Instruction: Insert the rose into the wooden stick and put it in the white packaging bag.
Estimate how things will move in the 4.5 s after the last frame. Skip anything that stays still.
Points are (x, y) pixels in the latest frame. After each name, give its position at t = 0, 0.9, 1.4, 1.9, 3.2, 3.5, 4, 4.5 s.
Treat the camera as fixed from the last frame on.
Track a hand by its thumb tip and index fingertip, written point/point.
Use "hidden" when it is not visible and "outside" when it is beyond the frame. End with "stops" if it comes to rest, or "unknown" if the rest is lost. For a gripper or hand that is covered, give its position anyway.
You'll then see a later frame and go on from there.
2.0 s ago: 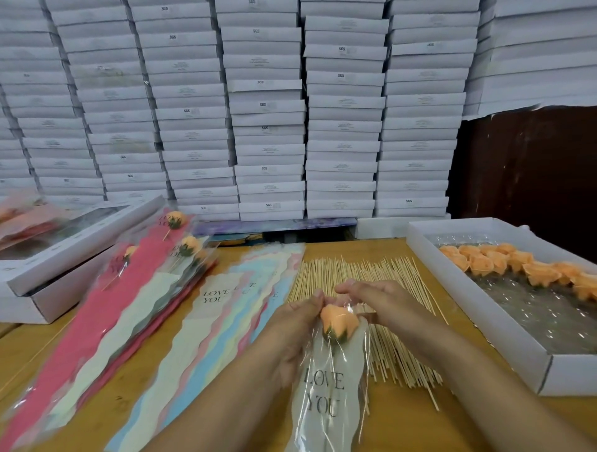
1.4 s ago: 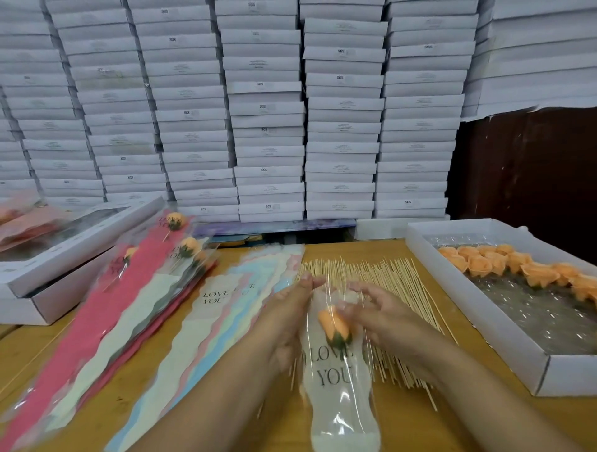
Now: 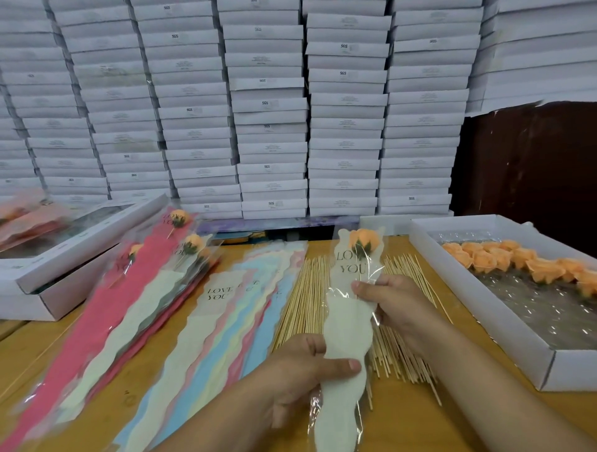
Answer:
orange rose on a wooden stem: (364, 241) (289, 176) (201, 208) (133, 232) stops
white LOVE YOU packaging bag: (347, 340) (246, 287) (150, 289) (100, 290) (83, 308) stops
left hand: (361, 367)/(359, 359) (260, 295)/(254, 275) unknown
right hand: (348, 285)/(348, 290) (372, 279)/(364, 276) (372, 286)/(362, 275) (372, 287)/(364, 275) unknown

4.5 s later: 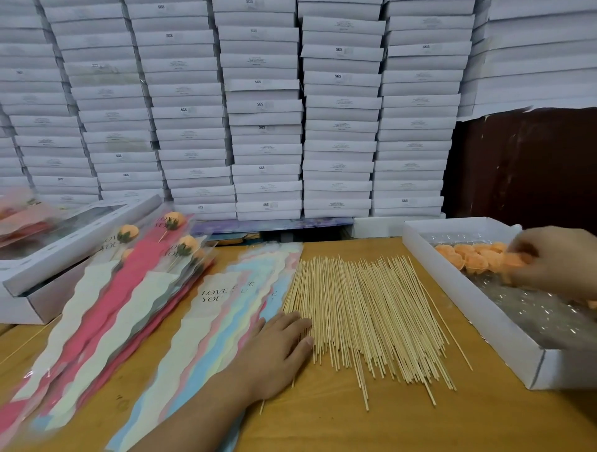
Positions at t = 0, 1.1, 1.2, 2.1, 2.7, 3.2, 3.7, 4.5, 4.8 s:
orange rose head: (514, 262) (288, 299) (287, 299) (278, 293) (271, 290) (256, 280) (260, 282) (249, 283) (244, 282)
thin wooden stick: hidden hidden hidden hidden (329, 326) (352, 342) (342, 317) (372, 316) (370, 316)
left hand: (310, 335)/(313, 316) (301, 313)/(292, 322) (300, 311)/(289, 321) (289, 305)/(292, 307) (282, 298)/(292, 295) (263, 287)/(277, 286) (268, 289)/(279, 287) (256, 287)/(268, 286) (252, 285)/(265, 286)
right hand: (501, 283)/(509, 265) (346, 323)/(361, 335) (351, 326)/(362, 333) (370, 326)/(372, 345) (348, 342)/(369, 366) (407, 372)/(414, 390) (350, 323)/(350, 315) (372, 317)/(356, 311) (369, 317)/(357, 318)

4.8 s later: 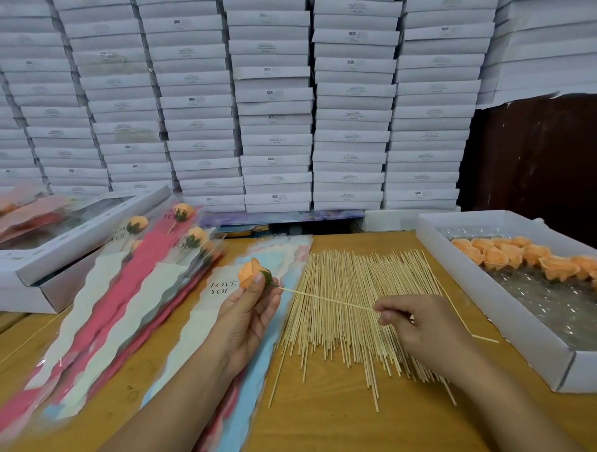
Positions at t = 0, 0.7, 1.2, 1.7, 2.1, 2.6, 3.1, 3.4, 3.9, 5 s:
orange rose head: (254, 275) (254, 275) (256, 275) (256, 276) (255, 274) (292, 226) (291, 225) (292, 223) (324, 199) (310, 214)
thin wooden stick: (384, 312) (386, 312) (384, 318) (380, 326) (372, 328) (380, 293) (383, 292) (385, 294) (392, 303) (388, 320)
white LOVE YOU packaging bag: (191, 339) (191, 339) (191, 339) (191, 339) (191, 339) (191, 339) (189, 342) (187, 343) (208, 347) (354, 402)
left hand: (262, 278)/(275, 279) (262, 278)/(275, 279) (265, 279)/(277, 279) (263, 278)/(276, 278) (263, 276)/(276, 277) (240, 261)/(243, 252) (224, 308)/(196, 302) (209, 309)/(198, 297) (246, 283)/(244, 265) (327, 309)/(334, 294)
right hand: (382, 313)/(371, 313) (384, 313)/(369, 308) (378, 318)/(364, 311) (366, 319)/(365, 336) (361, 321)/(358, 337) (385, 295)/(377, 307) (386, 294)/(378, 307) (387, 292)/(379, 305) (384, 297)/(374, 295) (376, 313)/(361, 307)

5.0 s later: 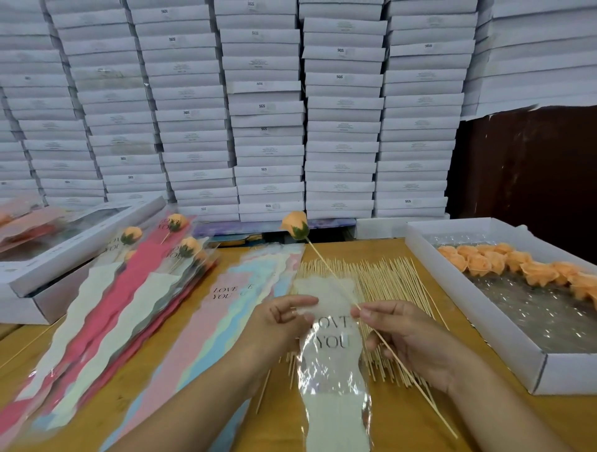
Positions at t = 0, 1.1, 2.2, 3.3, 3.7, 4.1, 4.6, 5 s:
orange rose head: (296, 225) (322, 206) (347, 141) (339, 203) (340, 226) (343, 258) (357, 275) (347, 302)
thin wooden stick: (370, 326) (365, 324) (343, 259) (329, 315) (325, 348) (321, 377) (324, 393) (318, 401)
white LOVE YOU packaging bag: (334, 405) (322, 418) (327, 427) (316, 433) (313, 436) (314, 438) (316, 437) (311, 433)
left hand: (313, 317)/(320, 302) (342, 331)/(326, 303) (346, 328)/(342, 328) (334, 322)/(330, 329) (333, 332)/(328, 340) (335, 332)/(328, 339) (345, 341)/(341, 344) (342, 327)/(342, 336)
right hand: (358, 320)/(345, 314) (353, 315)/(343, 308) (336, 245)/(335, 243) (346, 269)/(325, 272) (353, 251)/(331, 246) (368, 270)/(329, 282) (367, 258)/(357, 239) (344, 292)/(340, 284)

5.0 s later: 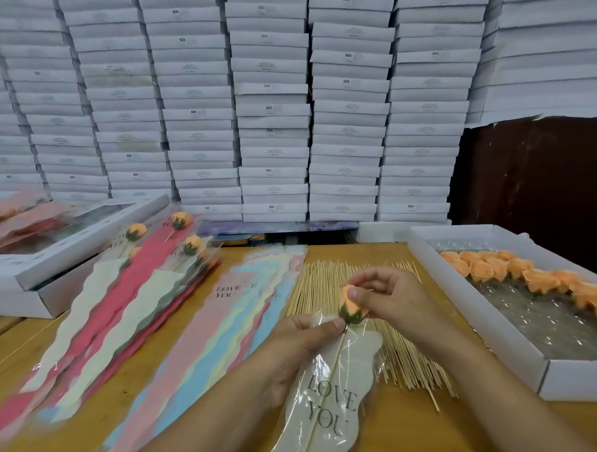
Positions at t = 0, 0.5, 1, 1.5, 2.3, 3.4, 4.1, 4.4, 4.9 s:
orange rose head: (352, 304) (347, 314) (341, 330) (335, 347) (353, 305) (361, 269) (351, 256) (361, 249) (358, 240)
thin wooden stick: (322, 401) (320, 408) (313, 413) (306, 427) (356, 386) hidden hidden hidden hidden
white LOVE YOU packaging bag: (317, 431) (323, 425) (318, 422) (308, 428) (336, 409) (353, 366) (348, 358) (349, 349) (327, 345)
left hand: (347, 328)/(346, 337) (343, 314)/(344, 329) (327, 299)/(336, 317) (326, 297)/(337, 312) (350, 323)/(341, 330) (359, 371)/(361, 372) (359, 378)/(358, 371) (363, 391)/(360, 383) (327, 389)/(321, 394)
right hand: (349, 293)/(346, 285) (345, 294)/(336, 293) (342, 309)/(330, 312) (343, 310)/(324, 316) (352, 303)/(343, 306) (350, 316)/(351, 319) (343, 328)/(339, 319) (347, 327)/(341, 318) (355, 306)/(343, 309)

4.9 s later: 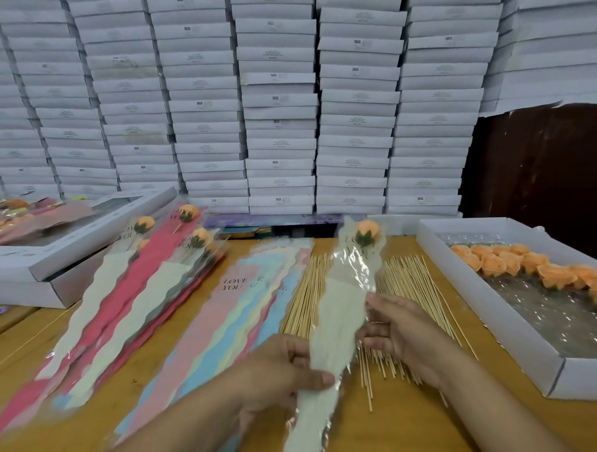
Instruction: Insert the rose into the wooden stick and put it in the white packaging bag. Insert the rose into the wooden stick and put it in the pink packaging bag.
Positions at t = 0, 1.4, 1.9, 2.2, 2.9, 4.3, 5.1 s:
orange rose head: (367, 233) (152, 219) stops
white LOVE YOU packaging bag: (334, 340) (105, 285) (104, 297) stops
orange rose head: hidden hidden hidden hidden hidden (435, 273) (317, 303)
left hand: (334, 383)/(328, 388) (138, 283)/(125, 280) (332, 325)/(328, 299) (333, 329)/(331, 307) unknown
right hand: (363, 300)/(350, 303) (371, 303)/(360, 297) stops

